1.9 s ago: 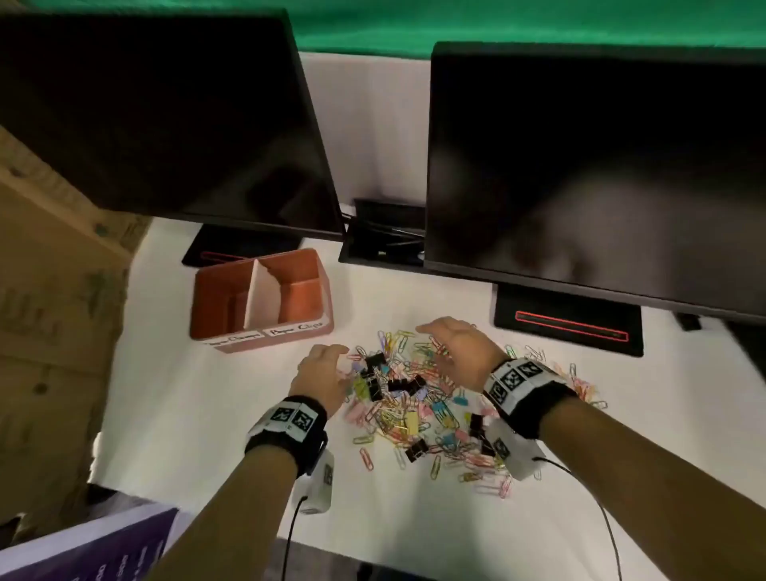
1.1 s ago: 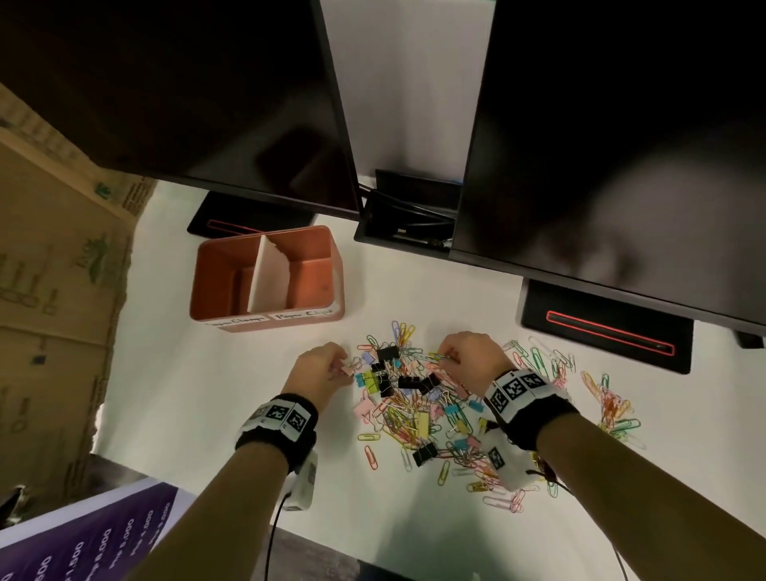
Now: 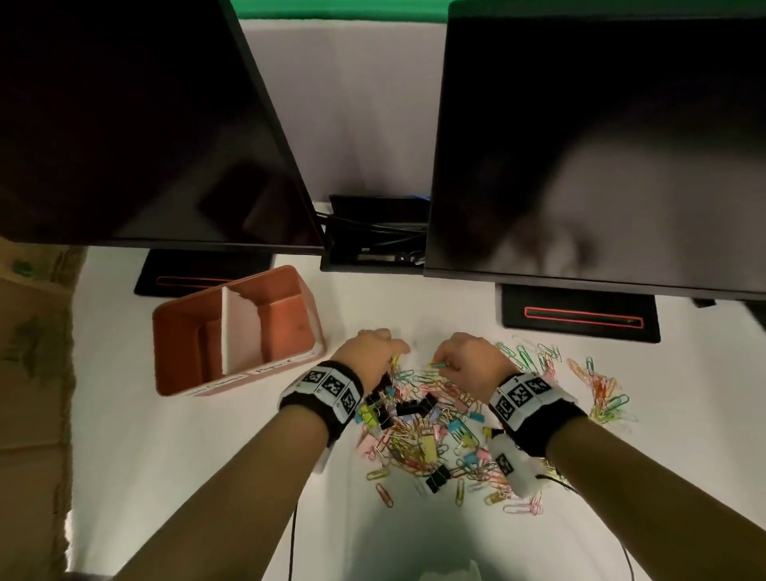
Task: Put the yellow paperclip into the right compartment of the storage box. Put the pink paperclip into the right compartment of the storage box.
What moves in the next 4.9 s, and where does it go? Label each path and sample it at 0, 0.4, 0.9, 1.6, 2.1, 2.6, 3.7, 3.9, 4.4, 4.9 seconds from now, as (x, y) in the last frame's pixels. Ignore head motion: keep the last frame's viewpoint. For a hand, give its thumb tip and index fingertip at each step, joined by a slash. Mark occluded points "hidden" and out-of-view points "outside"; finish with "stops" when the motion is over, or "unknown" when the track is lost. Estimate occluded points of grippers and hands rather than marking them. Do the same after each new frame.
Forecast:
yellow paperclip: (394, 363) (385, 365) (346, 351) hidden hidden hidden hidden hidden hidden hidden
yellow paperclip: (438, 365) (426, 373) (409, 352) hidden hidden hidden hidden hidden hidden hidden
left hand: (380, 360)/(409, 346) (384, 364)/(384, 360) (354, 355)/(351, 353) (336, 391)/(343, 367) (350, 385)/(369, 378) (358, 379)/(363, 379) (390, 479)/(386, 472) (378, 475)/(375, 475) (361, 464)/(363, 462) (358, 460)/(367, 456)
right hand: (441, 368)/(434, 359) (423, 377)/(421, 366) (401, 356)/(400, 349) (400, 356)/(383, 341) (415, 377)/(401, 373) (426, 374)/(420, 377) (453, 395)/(440, 383) (450, 395)/(444, 388) (450, 397)/(444, 394) (444, 385)/(440, 384)

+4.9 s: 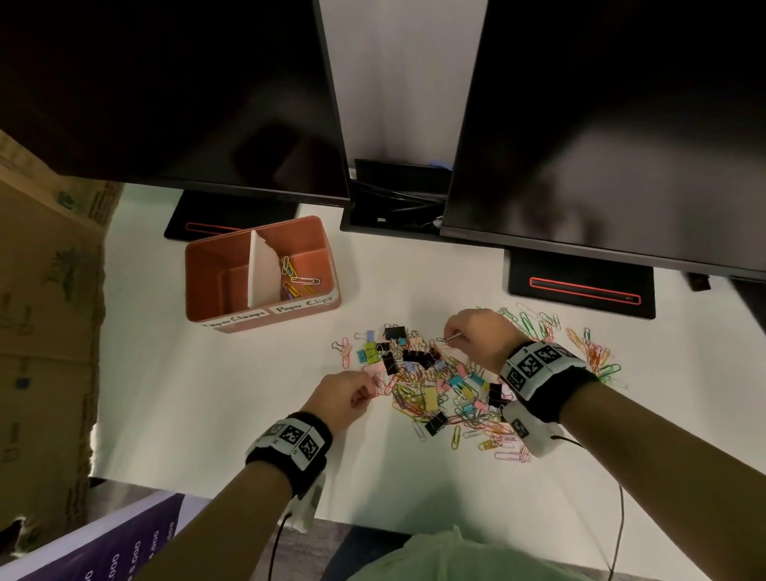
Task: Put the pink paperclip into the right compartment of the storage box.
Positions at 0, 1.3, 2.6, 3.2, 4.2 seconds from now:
pink paperclip: hidden hidden (354, 362) (354, 362) (405, 317)
left hand: (364, 401)/(372, 398) (349, 363)/(353, 355) (350, 363)/(359, 353) (355, 369)/(356, 362) (406, 315)/(408, 311)
right hand: (450, 336)/(446, 337) (434, 324)/(419, 321) (445, 310)/(445, 309) (448, 332)/(430, 323) (465, 325)/(460, 324)

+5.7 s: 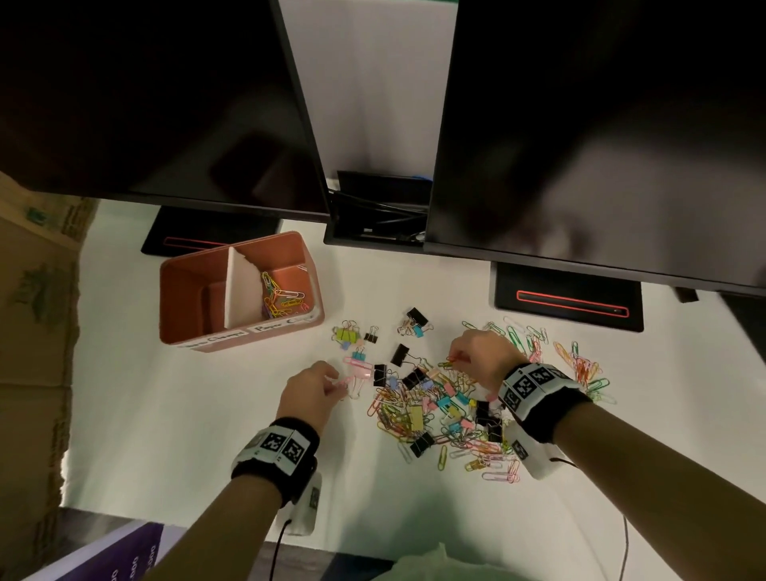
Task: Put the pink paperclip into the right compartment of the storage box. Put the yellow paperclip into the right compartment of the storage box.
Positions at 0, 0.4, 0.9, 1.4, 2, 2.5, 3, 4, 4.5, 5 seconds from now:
pink paperclip: (341, 382) (347, 373) (353, 362) (326, 345) (284, 289) (284, 289) (284, 289) (284, 289) hidden hidden
yellow paperclip: (445, 364) (448, 362) (445, 361) (404, 333) hidden hidden hidden hidden hidden hidden
yellow paperclip: hidden hidden hidden hidden hidden hidden hidden (381, 380) (276, 275) hidden
left hand: (345, 387)/(336, 379) (337, 385)/(337, 388) (351, 360)/(356, 354) (325, 348)/(320, 350) (347, 371)/(349, 340) (371, 378)/(389, 365) (392, 399)/(403, 376) (372, 387)/(378, 378) (274, 293)/(275, 288) (313, 361)/(309, 365)
right hand: (453, 359)/(451, 358) (456, 358)/(453, 357) (451, 354)/(448, 353) (410, 331)/(407, 329) (376, 332)/(372, 314) (423, 393)/(420, 378) (454, 347)/(449, 336) (434, 371)/(430, 373) (300, 284)/(297, 280) (403, 323)/(407, 323)

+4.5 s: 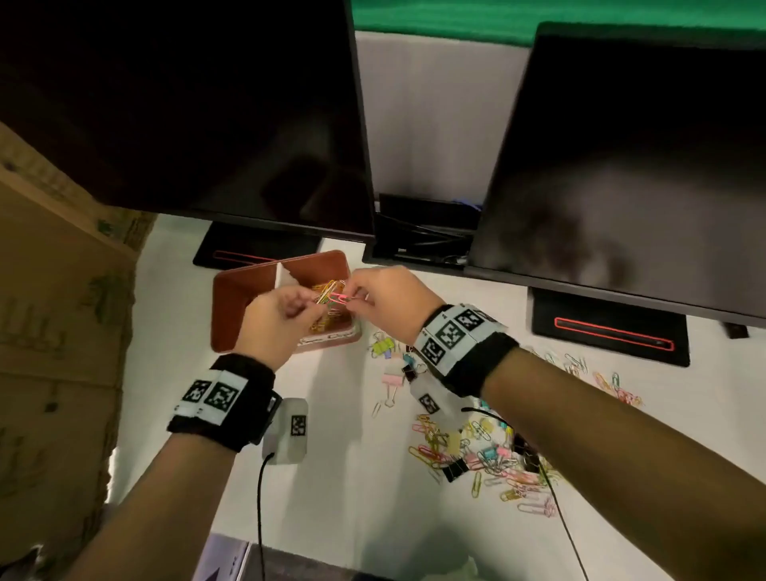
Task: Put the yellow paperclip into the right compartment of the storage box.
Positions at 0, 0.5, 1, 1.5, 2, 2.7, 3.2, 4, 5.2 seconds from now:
yellow paperclip: hidden (462, 383) (469, 387) (473, 403) (469, 405) (467, 393) (348, 306) hidden hidden
yellow paperclip: hidden hidden hidden hidden (423, 448) (416, 422) (345, 333) hidden hidden
left hand: (322, 310)/(324, 305) (354, 377)/(350, 381) (388, 412)/(382, 409) (439, 446)/(432, 445) (418, 434)/(418, 433) (409, 416)/(408, 416) (337, 343)/(331, 341) (434, 431)/(431, 405) (427, 437)/(426, 431)
right hand: (349, 302)/(345, 298) (442, 344)/(446, 345) (465, 395)/(460, 380) (472, 406)/(470, 394) (483, 397)/(473, 396) (476, 391)/(471, 388) (358, 309)/(353, 305) (462, 441)/(453, 412) (483, 429)/(474, 423)

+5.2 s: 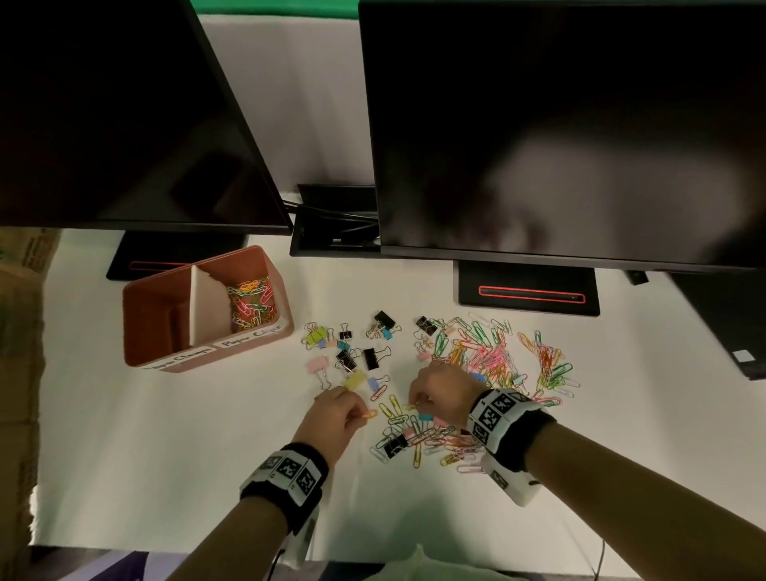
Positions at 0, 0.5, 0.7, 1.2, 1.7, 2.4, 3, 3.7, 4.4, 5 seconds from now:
orange paperclip: (370, 414) (373, 418) (380, 416) (371, 392) (369, 392) (366, 392) (362, 398) (229, 299) hidden hidden
left hand: (366, 418)/(365, 413) (367, 418)/(367, 411) (380, 415)/(384, 395) (368, 396)/(367, 392) (361, 390)/(358, 393) (357, 387)/(356, 389) (354, 395)/(353, 398) (232, 304)/(223, 286) (350, 369)/(357, 348) (382, 332)/(386, 313)
right hand: (417, 402)/(411, 398) (416, 403)/(410, 399) (418, 401)/(415, 404) (401, 423)/(390, 395) (398, 395)/(390, 399) (406, 401)/(406, 399) (407, 391)/(396, 394) (237, 286)/(232, 277) (393, 334)/(379, 326) (406, 310)/(404, 297)

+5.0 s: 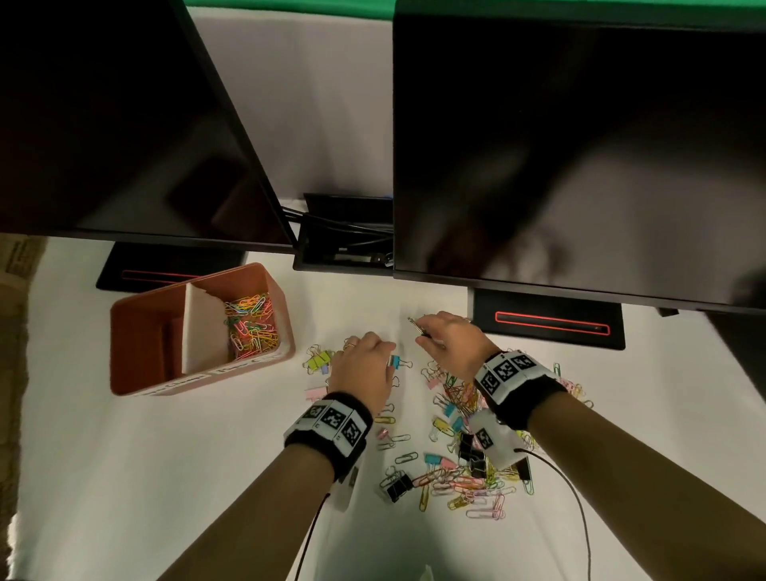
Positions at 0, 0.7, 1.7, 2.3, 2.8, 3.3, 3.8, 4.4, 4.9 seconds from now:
left hand: (390, 361)/(395, 339) (381, 358)/(388, 357) (386, 440)/(383, 441) (381, 417)/(387, 413) (376, 431)/(377, 429) (366, 438)/(370, 433) (364, 430)/(368, 417) (373, 424)/(372, 422) (407, 421)/(407, 416)
right hand: (417, 338)/(414, 322) (458, 370)/(453, 351) (451, 400)/(447, 385) (440, 387)/(437, 367) (443, 390)/(435, 382) (442, 390)/(434, 390) (443, 391)/(433, 387) (445, 392)/(438, 393) (445, 406)/(435, 390)

